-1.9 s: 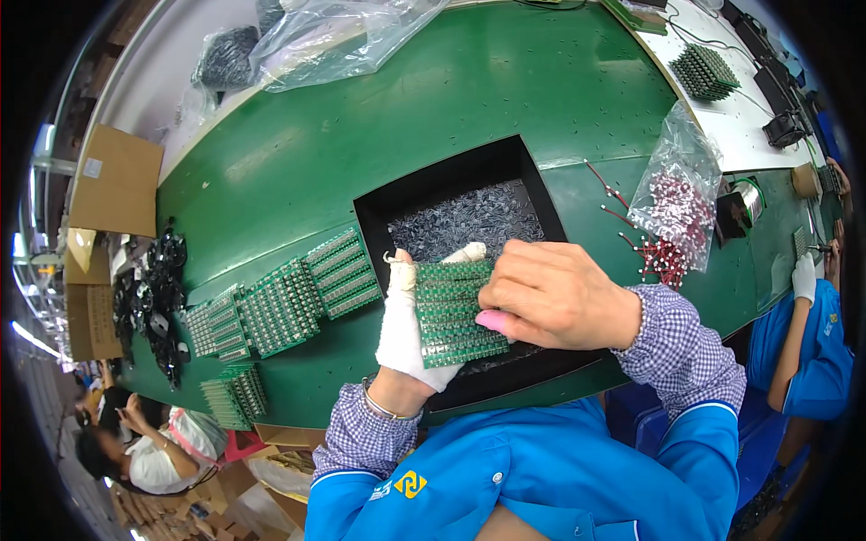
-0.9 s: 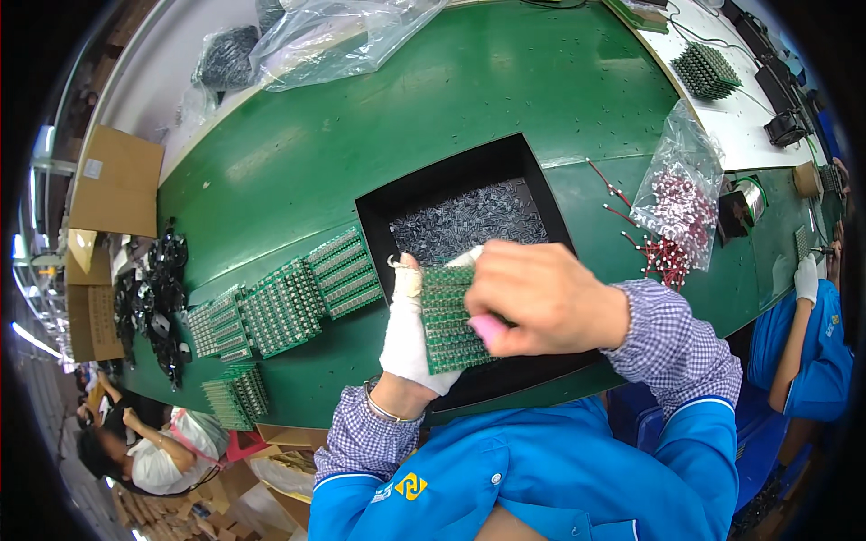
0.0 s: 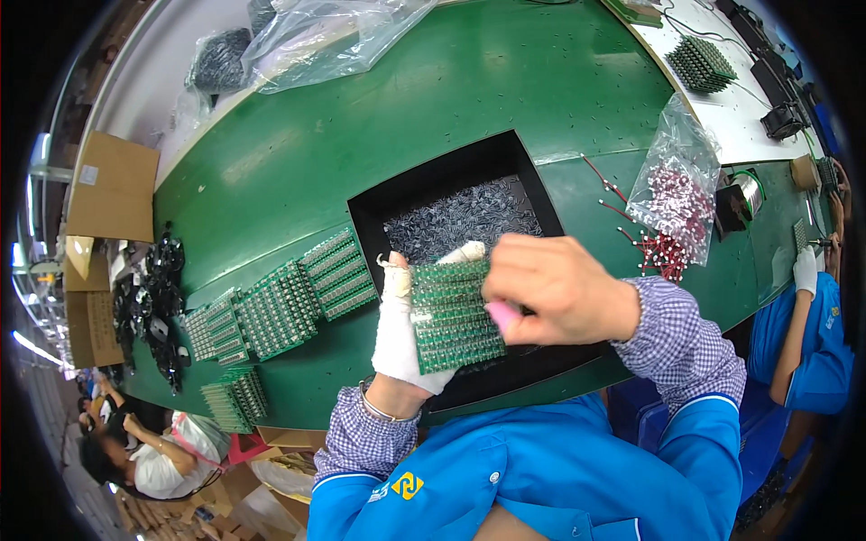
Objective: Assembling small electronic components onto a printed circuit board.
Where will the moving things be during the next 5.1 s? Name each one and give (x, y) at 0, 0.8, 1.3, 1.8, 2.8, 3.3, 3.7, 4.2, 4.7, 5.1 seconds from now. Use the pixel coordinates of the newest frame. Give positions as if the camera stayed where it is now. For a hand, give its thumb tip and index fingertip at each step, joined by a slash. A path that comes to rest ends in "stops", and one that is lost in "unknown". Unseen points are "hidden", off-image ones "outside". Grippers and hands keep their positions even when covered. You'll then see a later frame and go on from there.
left hand: (391, 255)/(471, 247) (389, 251)/(472, 243) (389, 252)/(476, 243) (393, 254)/(475, 246) (394, 255)/(476, 250) (397, 255)/(478, 254) (404, 252)/(478, 248) (411, 255)/(481, 253) (394, 251)/(474, 249) (395, 257)/(475, 255)
right hand: (498, 306)/(500, 297) (498, 305)/(496, 297) (511, 320)/(510, 308) (495, 320)/(496, 313) (483, 332)/(483, 321) (473, 327)/(473, 320) (482, 331)/(484, 321) (465, 335)/(463, 324) (474, 338)/(470, 327) (456, 340)/(453, 330)

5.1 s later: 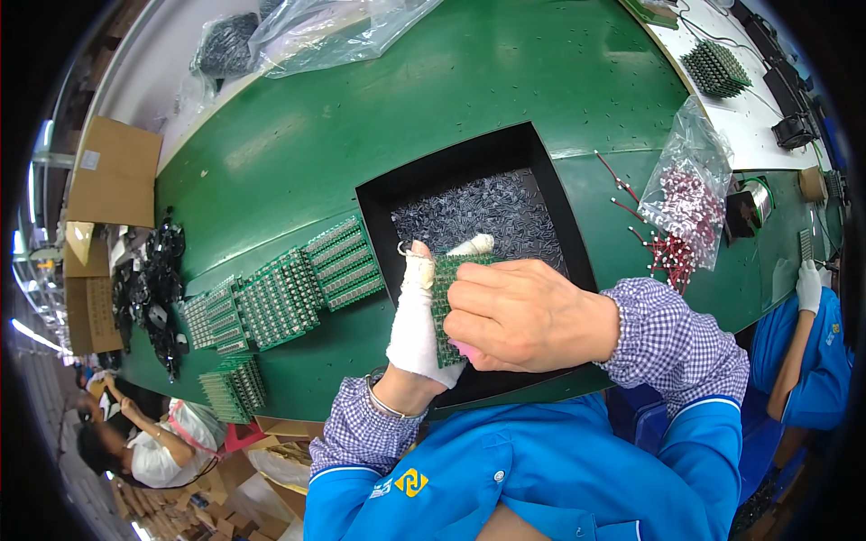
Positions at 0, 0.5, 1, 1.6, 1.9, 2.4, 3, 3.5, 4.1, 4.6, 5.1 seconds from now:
left hand: (405, 248)/(486, 249) (402, 242)/(481, 239) (400, 247)/(480, 243) (403, 243)/(482, 241) (400, 244)/(485, 241) (399, 243)/(485, 241) (396, 240)/(484, 236) (394, 243)/(478, 233) stops
right hand: (465, 335)/(463, 325) (493, 320)/(492, 315) (489, 328)/(483, 325) (486, 325)/(485, 316) (485, 322)/(485, 317) (495, 320)/(494, 315) (521, 311)/(516, 302) (506, 316)/(506, 307) (529, 311)/(525, 303) (509, 331)/(507, 321) (508, 328)/(510, 319)

